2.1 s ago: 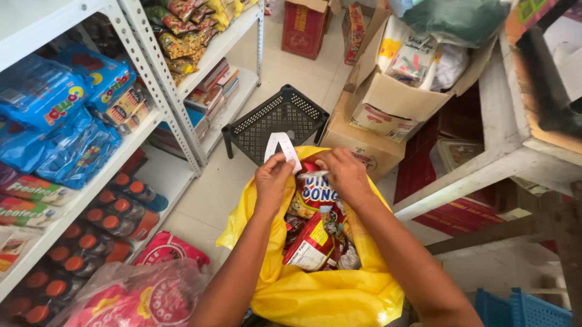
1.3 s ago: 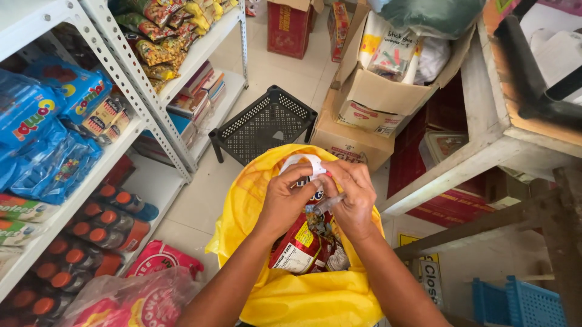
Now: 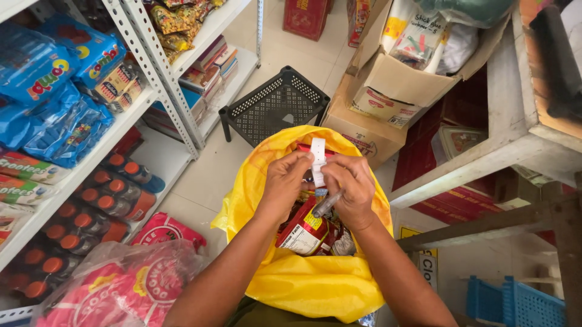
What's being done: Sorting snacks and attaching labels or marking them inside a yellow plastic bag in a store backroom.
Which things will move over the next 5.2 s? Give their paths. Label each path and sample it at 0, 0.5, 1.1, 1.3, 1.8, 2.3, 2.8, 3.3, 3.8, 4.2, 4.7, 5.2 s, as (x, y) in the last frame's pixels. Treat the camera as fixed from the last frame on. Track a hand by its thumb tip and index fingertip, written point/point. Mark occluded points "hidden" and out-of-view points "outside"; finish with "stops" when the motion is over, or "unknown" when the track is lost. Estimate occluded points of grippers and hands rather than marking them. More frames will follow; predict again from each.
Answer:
white label sticker roll: (317, 162) (293, 173) (296, 191) (292, 200) (283, 223) stops
clear ballpoint pen: (327, 203) (322, 210) (359, 152) (338, 144) (341, 145) (376, 144) (353, 140) (358, 138) (346, 145) (343, 145) (344, 142) (350, 141)
red Ding Dong snack packet: (312, 177) (312, 177) (312, 177) (312, 177) (308, 173) (337, 162) (335, 163) (322, 171) (322, 176) (318, 176) (324, 176) (328, 176)
left hand: (310, 157)/(319, 159) (289, 172)/(294, 177) (285, 205)/(282, 182) (291, 211)/(296, 202) (300, 169)/(289, 152) (336, 143)/(337, 137) (331, 133)/(333, 134) (324, 155)/(323, 145) (319, 152)/(323, 147) (319, 150)/(321, 146) (324, 159)/(327, 154) (324, 161)/(326, 157)
right hand: (326, 172)/(326, 167) (313, 179)/(314, 177) (340, 165)/(341, 163) (331, 160)/(333, 159) (333, 153)/(335, 151) (353, 145)/(353, 143) (340, 157)/(343, 150) (338, 157)/(337, 156) (329, 162)/(328, 160) (328, 160)/(329, 160) (330, 161)/(332, 159) (333, 160)/(340, 143)

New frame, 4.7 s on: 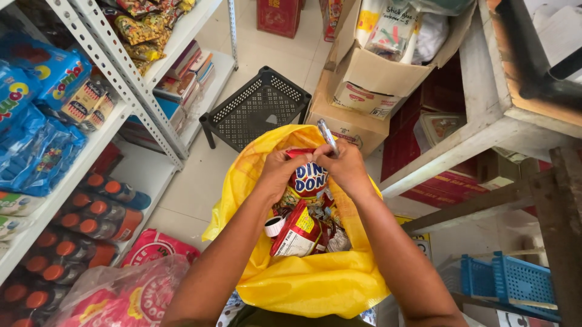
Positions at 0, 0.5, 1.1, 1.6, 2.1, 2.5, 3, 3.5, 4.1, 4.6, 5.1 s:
clear ballpoint pen: (327, 138) (333, 137) (319, 146) (330, 124) (339, 128) (449, 175) (413, 213) (429, 213) (428, 212) (427, 215) (426, 217)
red Ding Dong snack packet: (307, 176) (310, 177) (312, 174) (327, 158) (335, 154) (349, 158) (355, 166) (360, 163) stops
left hand: (310, 157)/(312, 151) (310, 158)/(312, 154) (314, 159)/(310, 150) (324, 137)/(322, 137) (331, 135)/(332, 130) (337, 138)/(337, 136) (342, 147)/(345, 146) (349, 153)/(350, 152) stops
right hand: (315, 158)/(318, 156) (319, 156)/(324, 139) (321, 156)/(319, 148) (336, 134)/(337, 125) (347, 137)/(342, 124) (466, 163)/(407, 162) (372, 164)/(382, 172) (376, 158)/(385, 173) (376, 159)/(384, 173) stops

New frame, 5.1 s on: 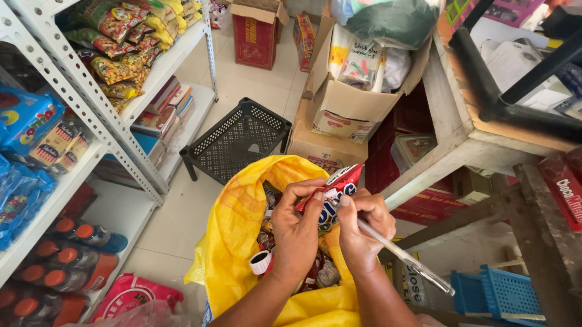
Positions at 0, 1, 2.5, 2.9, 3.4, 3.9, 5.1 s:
white label sticker roll: (261, 263) (261, 263) (261, 263) (261, 263) (261, 263) (261, 263) (283, 222)
clear ballpoint pen: (398, 252) (399, 250) (372, 216) (363, 225) (323, 198) (270, 200) (317, 144)
red Ding Dong snack packet: (333, 198) (333, 199) (177, 215) (193, 236) (186, 236) stops
left hand: (320, 194)/(320, 192) (321, 195)/(321, 193) (162, 215)/(159, 213) (174, 238)/(176, 235) (137, 218)/(133, 211) (184, 159)/(193, 144) (271, 235)/(278, 215)
right hand: (346, 195)/(352, 209) (348, 195)/(355, 210) (347, 189)/(345, 192) (345, 197)/(335, 200) (307, 199)/(300, 193) (277, 219)/(278, 212) (312, 161)/(316, 164)

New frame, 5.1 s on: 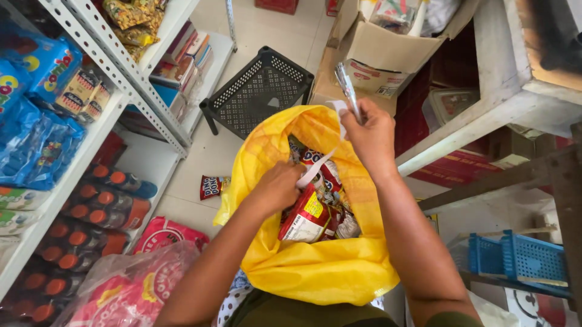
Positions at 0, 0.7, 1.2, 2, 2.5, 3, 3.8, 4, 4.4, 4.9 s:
white label sticker roll: (308, 176) (324, 162) (326, 146) (316, 148) (317, 159) (316, 162) (309, 154) (308, 162) stops
clear ballpoint pen: (348, 93) (409, 72) (353, 137) (348, 124) (348, 122) (342, 136) (324, 175) (307, 184) (298, 193) (349, 180)
left hand: (295, 188)/(303, 170) (316, 180)/(312, 175) (322, 168)/(320, 160) (320, 164)/(316, 166) (317, 172)/(310, 164) (311, 167)/(319, 156) (307, 158)/(314, 165) (305, 159)/(311, 167) (303, 160)/(309, 164) (316, 161)/(312, 168)
right hand: (342, 112)/(346, 116) (393, 96)/(397, 97) (329, 160)/(327, 152) (333, 147)/(324, 148) (327, 147)/(327, 146) (325, 158)/(323, 155) (320, 166)/(320, 157) (316, 168)/(317, 159) (320, 175)/(315, 166) (344, 158)/(346, 158)

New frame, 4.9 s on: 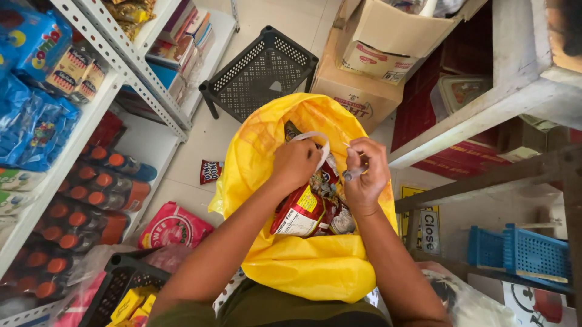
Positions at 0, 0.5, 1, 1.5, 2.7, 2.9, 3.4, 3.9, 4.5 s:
white label sticker roll: (316, 150) (317, 151) (315, 166) (315, 166) hidden hidden hidden hidden hidden
clear ballpoint pen: (355, 172) (366, 151) (388, 133) (408, 124) (437, 110) (405, 147) (387, 115) (377, 107) (361, 122)
red Ding Dong snack packet: (299, 212) (299, 212) (299, 212) (301, 224) (354, 156) (347, 149) (345, 155) (346, 155) (342, 159)
left hand: (321, 150)/(316, 157) (328, 179)/(323, 163) (285, 181)/(314, 175) (308, 217)/(302, 207) (354, 126)/(352, 123) (343, 117)/(343, 126) (347, 122)/(350, 132) (348, 129)/(351, 134) (349, 130)/(354, 135)
right hand: (351, 149)/(353, 149) (353, 145)/(356, 144) (360, 137)/(361, 136) (372, 135)/(373, 133) (406, 106)/(410, 106) (400, 127)/(399, 130) (367, 142)/(370, 138) (363, 141)/(366, 139) (358, 141)/(367, 133)

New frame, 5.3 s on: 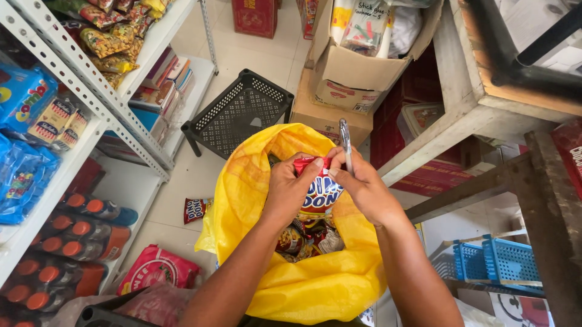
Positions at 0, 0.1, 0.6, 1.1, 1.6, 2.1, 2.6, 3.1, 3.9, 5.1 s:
clear ballpoint pen: (346, 145) (351, 145) (336, 151) (347, 147) (352, 155) (334, 166) (383, 159) (411, 215) (373, 154) (414, 226)
red Ding Dong snack packet: (318, 186) (317, 187) (317, 189) (320, 189) (324, 183) (326, 190) (332, 189) (328, 182) (328, 180) (332, 180)
left hand: (319, 162)/(323, 168) (319, 162)/(323, 168) (324, 167)/(327, 169) (322, 172)/(324, 170) (323, 172)/(327, 167) (330, 176)/(327, 164) (326, 173)/(325, 171) (316, 163)/(321, 168) (313, 161)/(319, 164) (321, 172)/(325, 167)
right hand: (332, 175)/(336, 175) (334, 176)/(337, 176) (332, 173)/(335, 168) (337, 169)/(337, 165) (340, 174)/(346, 158) (344, 174)/(343, 163) (374, 157)/(371, 146) (358, 173)/(366, 176) (361, 155)/(360, 141) (353, 176)/(363, 187)

